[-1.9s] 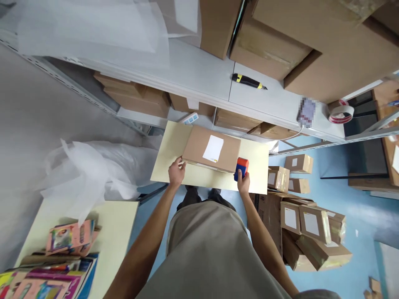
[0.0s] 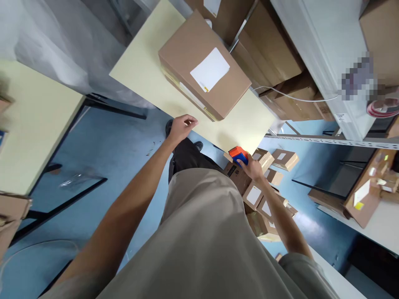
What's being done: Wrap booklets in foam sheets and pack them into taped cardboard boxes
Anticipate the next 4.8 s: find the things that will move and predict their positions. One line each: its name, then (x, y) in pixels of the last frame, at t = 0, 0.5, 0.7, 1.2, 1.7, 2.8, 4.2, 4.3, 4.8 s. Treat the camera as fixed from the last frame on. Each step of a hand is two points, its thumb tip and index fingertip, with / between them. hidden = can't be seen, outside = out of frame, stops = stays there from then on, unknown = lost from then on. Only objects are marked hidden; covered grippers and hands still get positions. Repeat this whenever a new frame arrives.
cardboard box with white labels: (204, 69) (204, 69) (204, 69) (204, 69) (212, 76) (218, 86) (208, 77) stops
orange and blue tape dispenser: (238, 155) (239, 148) (239, 147) (235, 152) (227, 153) (242, 136) (223, 141) (232, 140) (214, 122)
left hand: (197, 120)/(196, 121) (203, 111)/(203, 112) (204, 110)/(203, 111) (210, 118)/(210, 120) (221, 108)/(217, 111) (216, 109)/(207, 98) (232, 104)/(231, 74) (232, 105)/(231, 73) (222, 114)/(228, 81)
right hand: (238, 160)/(245, 154) (236, 151)/(244, 150) (237, 149)/(244, 149) (235, 153)/(242, 154) (228, 157)/(234, 156) (247, 141)/(253, 138) (227, 142)/(231, 139) (236, 141)/(240, 139) (221, 127)/(226, 120)

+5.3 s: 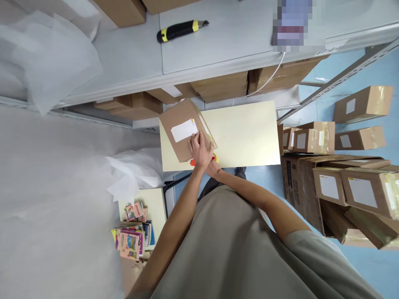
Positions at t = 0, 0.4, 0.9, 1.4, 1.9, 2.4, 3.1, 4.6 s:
cardboard box with white labels: (186, 130) (187, 130) (191, 131) (188, 131) (179, 133) (179, 133) (188, 133) (189, 140)
orange and blue tape dispenser: (201, 161) (250, 148) (233, 137) (227, 126) (219, 57) (219, 28) stops
left hand: (214, 143)/(202, 130) (214, 147)/(204, 132) (212, 149)/(206, 135) (212, 149)/(207, 136) (216, 94)/(213, 67) (200, 98)/(203, 82) (200, 105)/(196, 99) (180, 140)/(176, 129)
right hand: (206, 165)/(204, 162) (246, 154)/(251, 147) (228, 143)/(234, 139) (222, 131)/(228, 130) (214, 74)/(228, 64) (223, 47)/(223, 28) (221, 151)/(213, 156) (230, 133)/(229, 144)

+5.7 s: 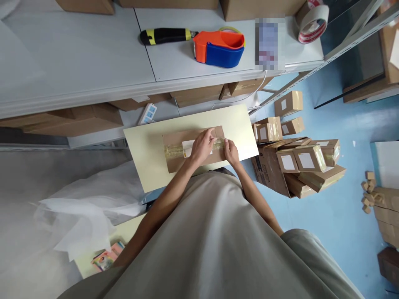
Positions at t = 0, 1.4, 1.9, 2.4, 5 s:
cardboard box with white labels: (194, 149) (190, 153) (190, 151) (204, 145) (299, 126)
left hand: (215, 139)/(217, 130) (175, 153)/(167, 156) (168, 154)/(167, 151) (187, 168)/(185, 161) unknown
right hand: (226, 138)/(221, 144) (210, 145)/(218, 142) (215, 152)/(217, 151) (225, 158)/(226, 156) (299, 129)/(298, 131)

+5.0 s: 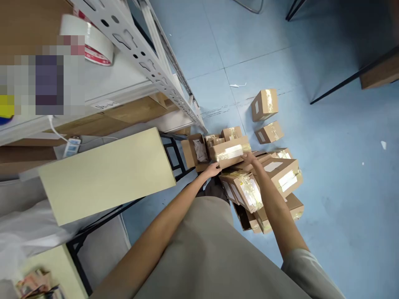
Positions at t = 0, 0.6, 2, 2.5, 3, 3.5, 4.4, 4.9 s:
right hand: (238, 152)/(242, 153) (228, 151)/(230, 151) outside outside outside outside outside outside

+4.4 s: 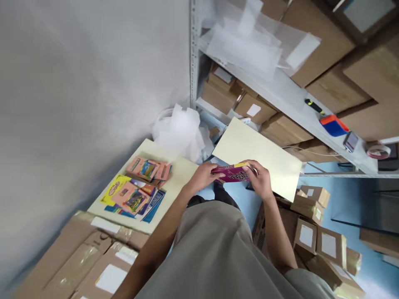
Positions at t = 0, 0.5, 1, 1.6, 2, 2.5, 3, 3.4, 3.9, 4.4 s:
magenta booklet: (231, 173) (271, 139) (283, 131) (292, 137) (291, 141) (289, 138) (291, 142) (295, 147) (295, 145) (303, 145)
left hand: (224, 175)/(222, 173) (271, 139)/(261, 141) (290, 132)/(278, 133) (291, 150)/(287, 138) (292, 135)/(279, 137) (296, 138)/(285, 139) (294, 150)/(293, 144) (293, 137)/(282, 136) (294, 142)/(285, 141) (301, 139)/(296, 140)
right hand: (243, 166)/(240, 164) (299, 138)/(301, 132) (309, 141)/(302, 138) (303, 139)/(294, 140) (311, 143)/(299, 138) (310, 138)/(305, 132) (304, 140)/(293, 142) (311, 145)/(299, 142) (307, 147)/(299, 143) (314, 148)/(312, 145)

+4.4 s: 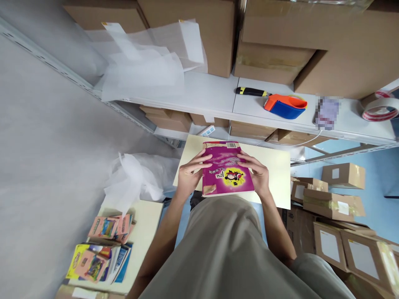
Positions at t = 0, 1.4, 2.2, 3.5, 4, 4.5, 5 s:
magenta booklet: (226, 169) (222, 160) (243, 158) (198, 154) (182, 149) (171, 152) (171, 152)
white foam sheet: (143, 77) (143, 77) (143, 77) (143, 77) (143, 77) (144, 83) (157, 90)
left hand: (211, 166)/(212, 166) (200, 156)/(205, 167) (234, 175)/(240, 168) unknown
right hand: (239, 169)/(238, 163) (240, 164)/(235, 173) (233, 162)/(232, 158) (203, 155)/(204, 156) (187, 146)/(196, 146) (149, 99)/(157, 93) (167, 87)/(193, 86)

